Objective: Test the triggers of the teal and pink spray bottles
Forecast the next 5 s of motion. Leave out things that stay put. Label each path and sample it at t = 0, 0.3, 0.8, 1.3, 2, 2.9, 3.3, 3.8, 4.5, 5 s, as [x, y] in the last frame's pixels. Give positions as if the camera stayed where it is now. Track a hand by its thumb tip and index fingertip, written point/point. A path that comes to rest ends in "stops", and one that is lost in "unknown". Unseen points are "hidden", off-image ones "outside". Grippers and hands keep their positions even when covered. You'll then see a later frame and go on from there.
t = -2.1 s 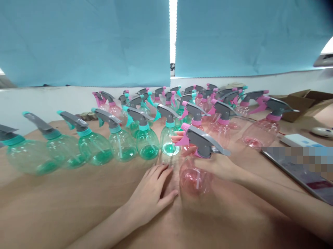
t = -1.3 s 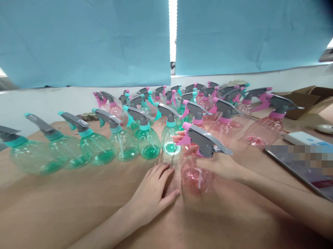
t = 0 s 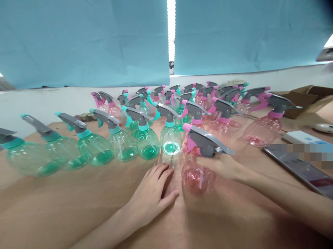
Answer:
right hand: [198, 159]/[197, 154] [196, 160]/[185, 152] [192, 159]/[180, 150] [192, 159]/[179, 143] [191, 159]/[174, 139] [198, 158]/[185, 146] [196, 158]/[190, 151] [193, 156]/[176, 139] [193, 154]/[180, 142] [191, 155]/[186, 154]

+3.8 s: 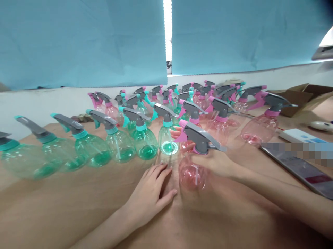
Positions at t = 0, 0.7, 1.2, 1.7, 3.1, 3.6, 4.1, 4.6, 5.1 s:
pink spray bottle with grey head: [195, 158] [196, 157] [196, 157] [199, 157] [201, 157] stops
right hand: [190, 156]/[173, 139] [190, 154]/[177, 142] [188, 155]/[183, 154] [196, 156]/[191, 154] [198, 155]/[197, 151] [197, 156]/[191, 148] [198, 156]/[190, 147] [196, 157]/[185, 145] [201, 156]/[208, 155]

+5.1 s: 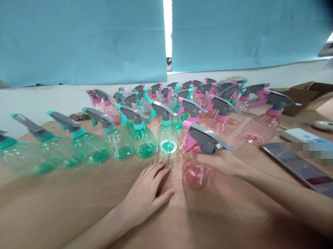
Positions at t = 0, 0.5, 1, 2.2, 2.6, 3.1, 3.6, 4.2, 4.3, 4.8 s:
pink spray bottle with grey head: [200, 158] [199, 157] [199, 157] [248, 130] [243, 121] [240, 122] stops
pink spray bottle with grey head: [264, 121] [264, 121] [264, 121] [264, 121] [264, 121] [264, 121] [266, 116] [298, 118] [300, 134] [221, 169]
left hand: [172, 189]/[171, 169] [172, 190]/[171, 170] [171, 189]/[171, 169] [224, 189]/[225, 171] [229, 182]/[231, 166] [236, 175]/[238, 160] [237, 172]/[240, 158] [232, 178]/[238, 164] [231, 180]/[235, 166] [228, 198]/[213, 155]
right hand: [199, 157]/[206, 155] [195, 155]/[179, 140] [187, 151]/[177, 132] [250, 121]/[254, 122] [244, 113]/[245, 115] [249, 119]/[248, 110] [273, 105]/[275, 104] [301, 104]/[299, 108] [301, 119]/[298, 124] [229, 165]/[228, 152]

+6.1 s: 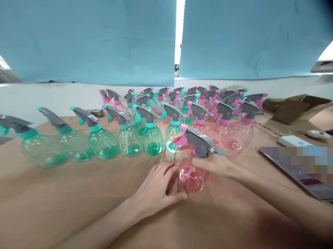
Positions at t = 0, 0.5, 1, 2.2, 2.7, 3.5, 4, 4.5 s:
pink spray bottle with grey head: [195, 163] [201, 160] stops
left hand: [187, 198]/[182, 167] [182, 194]/[180, 169] stops
right hand: [190, 158]/[178, 143] [197, 157]/[209, 155] [196, 157]/[196, 155] [194, 152]/[206, 155] [195, 153]/[208, 155] [195, 152]/[191, 150] [193, 153]/[190, 154] [196, 155]/[191, 152]

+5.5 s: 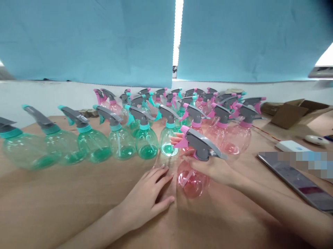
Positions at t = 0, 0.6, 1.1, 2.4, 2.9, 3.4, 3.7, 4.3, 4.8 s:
right hand: [189, 159]/[184, 157] [188, 159]/[187, 159] [188, 159]/[190, 160] [190, 160]/[181, 153] [192, 160]/[190, 159] [190, 160]/[191, 164] [190, 161]/[184, 156] [191, 161]/[191, 162] [191, 161]/[190, 159]

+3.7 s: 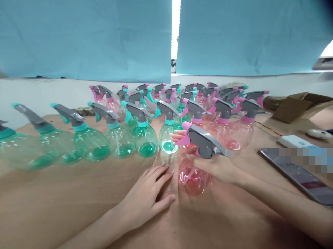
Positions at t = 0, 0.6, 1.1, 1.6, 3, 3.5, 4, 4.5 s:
right hand: [191, 158]/[184, 154] [192, 158]/[192, 159] [192, 158]/[191, 157] [187, 154]/[190, 154] [190, 157]/[188, 156] [189, 158]/[186, 154] [184, 158]/[181, 152] [185, 159]/[187, 155]

